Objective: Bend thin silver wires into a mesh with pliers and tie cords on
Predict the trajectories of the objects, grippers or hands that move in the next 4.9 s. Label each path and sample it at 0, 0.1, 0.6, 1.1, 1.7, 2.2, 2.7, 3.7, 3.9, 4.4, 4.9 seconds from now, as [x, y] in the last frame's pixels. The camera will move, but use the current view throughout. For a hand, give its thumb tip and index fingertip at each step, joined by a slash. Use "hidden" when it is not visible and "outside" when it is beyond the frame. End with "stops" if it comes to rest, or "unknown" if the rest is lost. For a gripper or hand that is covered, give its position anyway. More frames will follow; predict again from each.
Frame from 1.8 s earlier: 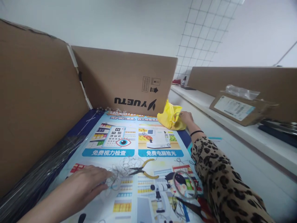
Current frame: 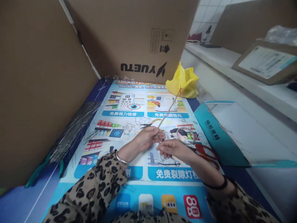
red-handled scissors: [200, 151] [200, 151] [200, 151] [198, 151] [197, 153] [172, 141] [168, 132] [172, 132] stops
long multicolored cord strands: [167, 113] [166, 114] [163, 104] [166, 107] [166, 109] [169, 113] [174, 103] [175, 105] stops
left hand: [161, 129]/[161, 132] [160, 128]/[159, 132] [150, 117]/[149, 120] [157, 127]/[156, 129] [158, 128]/[158, 130] [163, 135]/[164, 137] [165, 139]/[165, 144] [162, 141]/[161, 141] [161, 140]/[162, 142] [159, 141]/[160, 143] [160, 143]/[162, 144]
right hand: [160, 148]/[159, 152] [162, 146]/[160, 148] [173, 130]/[172, 133] [204, 159]/[198, 150] [204, 163]/[197, 149] [169, 146]/[168, 133] [165, 135]/[167, 128] [166, 134]/[169, 128] stops

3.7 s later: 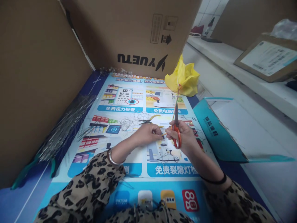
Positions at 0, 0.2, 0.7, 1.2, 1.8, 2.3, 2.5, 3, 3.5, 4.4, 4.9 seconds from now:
red-handled scissors: [176, 129] [177, 129] [178, 129] [178, 129] [178, 130] [178, 129] [178, 129] [179, 141] [181, 144] [180, 139] [184, 142]
long multicolored cord strands: [177, 100] [178, 99] [178, 99] [179, 99] [179, 99] [178, 101] [178, 102] [169, 105] [171, 107] [172, 107] [174, 108]
left hand: [162, 138]/[161, 138] [161, 137]/[162, 139] [159, 138]/[161, 139] [160, 140]/[162, 141] [160, 140]/[161, 142] [169, 135]/[170, 139] [167, 134]/[165, 139] [159, 125]/[159, 130] [161, 129]/[161, 133] [164, 127]/[164, 134] [166, 133]/[169, 133]
right hand: [167, 131]/[170, 124] [167, 131]/[171, 124] [168, 131]/[171, 124] [168, 131]/[171, 124] [168, 131]/[171, 124] [168, 131]/[170, 125] [168, 131]/[170, 124] [169, 143]/[169, 137] [168, 144]/[168, 141] [170, 140]/[168, 139] [174, 144]/[168, 145]

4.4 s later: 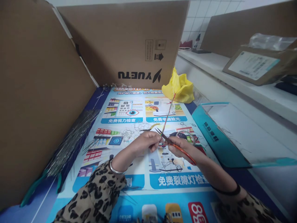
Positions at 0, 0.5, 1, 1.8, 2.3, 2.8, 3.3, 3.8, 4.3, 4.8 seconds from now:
red-handled scissors: [174, 146] [176, 149] [179, 153] [177, 153] [187, 137] [178, 138] [175, 136] [184, 131] [185, 132] [178, 134]
long multicolored cord strands: [167, 116] [169, 117] [169, 117] [169, 117] [169, 115] [170, 114] [174, 110] [177, 115] [177, 116] [173, 118]
left hand: [162, 136]/[162, 142] [163, 142]/[167, 141] [164, 140]/[163, 148] [163, 141]/[162, 148] [162, 136]/[164, 143] [157, 132]/[160, 139] [167, 142]/[166, 154] [165, 140]/[168, 148] [156, 131]/[164, 139] [170, 142]/[169, 146]
right hand: [169, 148]/[167, 148] [172, 152]/[167, 153] [176, 150]/[172, 160] [174, 149]/[173, 160] [179, 134]/[179, 138] [168, 140]/[170, 132] [167, 138]/[167, 142] [174, 132]/[175, 129] [174, 134]/[178, 129] [166, 139]/[170, 133]

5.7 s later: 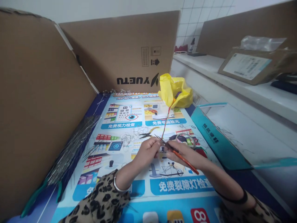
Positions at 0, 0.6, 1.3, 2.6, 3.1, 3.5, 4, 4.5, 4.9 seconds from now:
red-handled scissors: [175, 152] [175, 150] [174, 152] [181, 143] [179, 140] [180, 134] [179, 121] [177, 119] [179, 123]
short multicolored cord bundle: hidden hidden hidden hidden [157, 145] [154, 144] [146, 139] stops
left hand: [160, 141]/[162, 147] [163, 141]/[162, 133] [162, 143]/[162, 148] [162, 145]/[162, 152] [151, 134]/[157, 131] [141, 130]/[153, 136] [137, 128]/[147, 133] stops
right hand: [167, 156]/[171, 154] [169, 154]/[169, 154] [169, 155]/[168, 157] [182, 140]/[174, 149] [172, 141]/[173, 145] [183, 136]/[179, 132] [179, 124]/[178, 121] [176, 120]/[176, 118] [164, 114]/[168, 117]

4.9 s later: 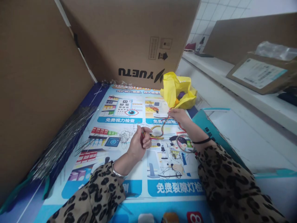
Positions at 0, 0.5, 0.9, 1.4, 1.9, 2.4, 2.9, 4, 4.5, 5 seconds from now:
long multicolored cord strands: [165, 121] [171, 114] [168, 113] stops
short multicolored cord bundle: [149, 136] [149, 136] [153, 136] [153, 141] [147, 155] [147, 154] [147, 155] [147, 155] [149, 155] [151, 156]
left hand: [139, 125]/[150, 131] [139, 125]/[151, 133] [140, 127]/[154, 136] [136, 128]/[149, 137] [132, 152]/[133, 155] [137, 156]/[140, 156] [137, 158]/[138, 154] [139, 161]/[137, 161] [137, 160]/[143, 154] [143, 167]/[145, 156]
right hand: [167, 113]/[170, 117] [177, 110]/[178, 109] [153, 144]/[151, 145] [159, 148]/[159, 148] [154, 158]/[149, 152] [156, 153]/[152, 153] [156, 154]/[152, 152] [156, 155]/[154, 157] [155, 157]/[154, 159] [158, 158]/[157, 160]

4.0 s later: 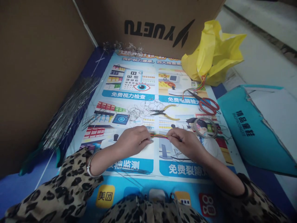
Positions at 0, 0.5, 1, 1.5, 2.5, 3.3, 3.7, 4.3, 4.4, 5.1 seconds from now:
short red cord piece: hidden hidden hidden [168, 124] hidden hidden [170, 91] [164, 92] [163, 93] [158, 98]
silver wire mesh piece: [135, 113] [135, 113] [135, 113] [135, 113] [135, 113] [135, 113] [133, 115] [142, 115] [142, 115] [139, 113]
left hand: [151, 141]/[149, 141] [149, 140]/[155, 135] [155, 148]/[157, 137] [155, 146]/[156, 138] [152, 145]/[150, 144] [151, 145]/[150, 143] [117, 110]/[120, 112] [131, 117]/[130, 115] [132, 117]/[131, 115] [130, 114]/[132, 114]
right hand: [170, 137]/[168, 139] [169, 139]/[168, 140] [173, 140]/[171, 143] [181, 132]/[181, 134] [161, 145]/[152, 134] [163, 136]/[163, 141] [176, 95]/[179, 97] [167, 94]/[169, 96] [167, 95]/[168, 97] [160, 100]/[162, 103]

